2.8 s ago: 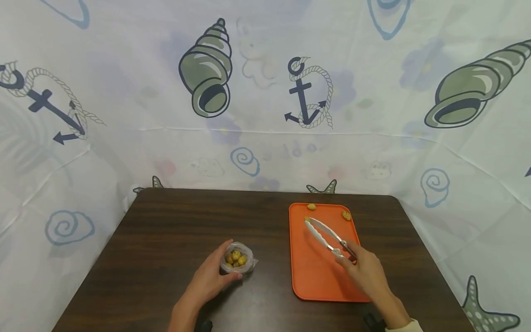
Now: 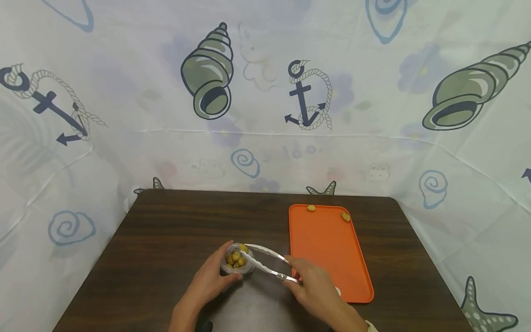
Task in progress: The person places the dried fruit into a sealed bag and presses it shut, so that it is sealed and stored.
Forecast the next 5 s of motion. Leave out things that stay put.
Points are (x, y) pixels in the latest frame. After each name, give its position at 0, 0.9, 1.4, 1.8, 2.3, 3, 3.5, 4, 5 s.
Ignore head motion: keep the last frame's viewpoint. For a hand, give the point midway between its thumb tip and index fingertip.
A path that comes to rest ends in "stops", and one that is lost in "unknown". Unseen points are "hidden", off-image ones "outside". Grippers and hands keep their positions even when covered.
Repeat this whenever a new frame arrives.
metal tongs: (280, 267) (297, 259) (313, 252) (322, 249) (340, 246) (356, 242) (362, 240) (361, 238) (352, 241)
yellow dried fruit: (346, 217) (346, 217) (346, 217) (346, 217) (346, 217) (346, 217) (346, 217) (346, 217) (330, 214)
right hand: (277, 270) (288, 262) (302, 256) (312, 250) (330, 250) (347, 244) (355, 241) (356, 241) (344, 244)

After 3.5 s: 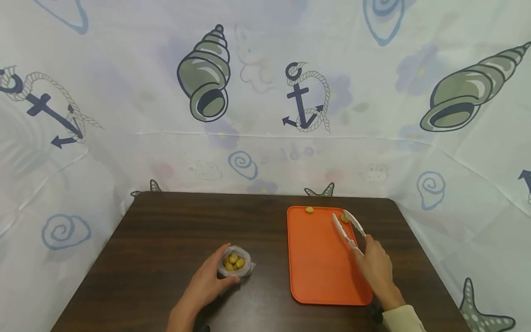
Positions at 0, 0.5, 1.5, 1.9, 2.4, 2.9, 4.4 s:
metal tongs: (360, 242) (359, 240) (351, 243) (345, 244) (338, 246) (330, 250) (295, 257)
yellow dried fruit: (344, 219) (344, 219) (328, 216) (319, 217) (309, 218) (298, 221) (260, 232)
right hand: (353, 243) (354, 243) (342, 246) (335, 248) (327, 250) (319, 251) (286, 258)

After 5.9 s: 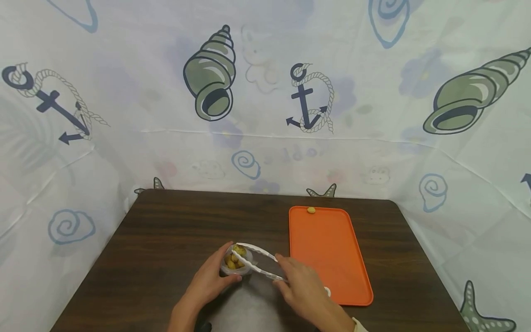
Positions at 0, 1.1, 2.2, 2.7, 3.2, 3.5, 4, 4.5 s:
metal tongs: (278, 269) (304, 252) (327, 242) (331, 237) (330, 234) (329, 232) (327, 232) (330, 237)
right hand: (268, 267) (296, 253) (319, 243) (325, 239) (325, 238) (323, 235) (320, 235) (323, 241)

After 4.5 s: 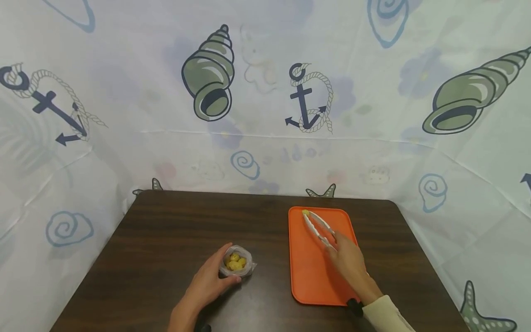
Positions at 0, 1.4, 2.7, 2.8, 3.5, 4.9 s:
metal tongs: (329, 238) (324, 250) (309, 262) (308, 263) (295, 270) (284, 273)
yellow dried fruit: (305, 213) (291, 215) (269, 224) (267, 224) (252, 234) (237, 257)
right hand: (322, 241) (313, 254) (300, 262) (299, 262) (286, 268) (277, 274)

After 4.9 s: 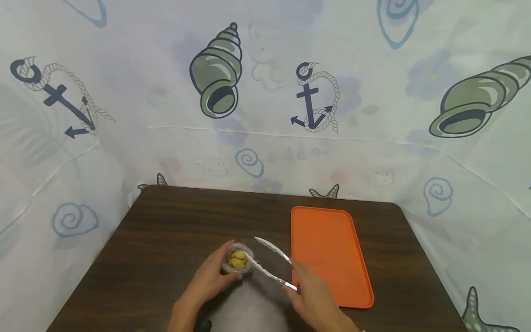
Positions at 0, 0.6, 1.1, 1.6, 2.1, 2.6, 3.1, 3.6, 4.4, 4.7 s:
metal tongs: (285, 271) (312, 264) (330, 257) (346, 255) (367, 255) (380, 256) (388, 256) (389, 256) (385, 260) (385, 260)
right hand: (279, 272) (301, 261) (319, 256) (338, 254) (355, 257) (370, 257) (380, 257) (380, 260) (368, 246) (353, 242)

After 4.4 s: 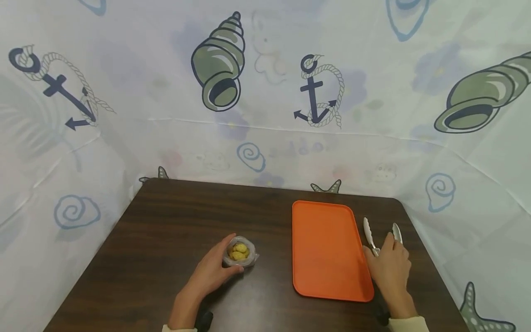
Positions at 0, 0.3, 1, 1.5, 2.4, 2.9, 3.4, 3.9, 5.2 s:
clear zip bag of dried fruit: (241, 253) (240, 252) (240, 254) (246, 255) (248, 256) (246, 262) (255, 264) (248, 256) (253, 260)
right hand: (370, 241) (354, 238) (270, 248) (251, 248) (251, 256) (249, 262) (264, 254) (251, 252) (257, 242)

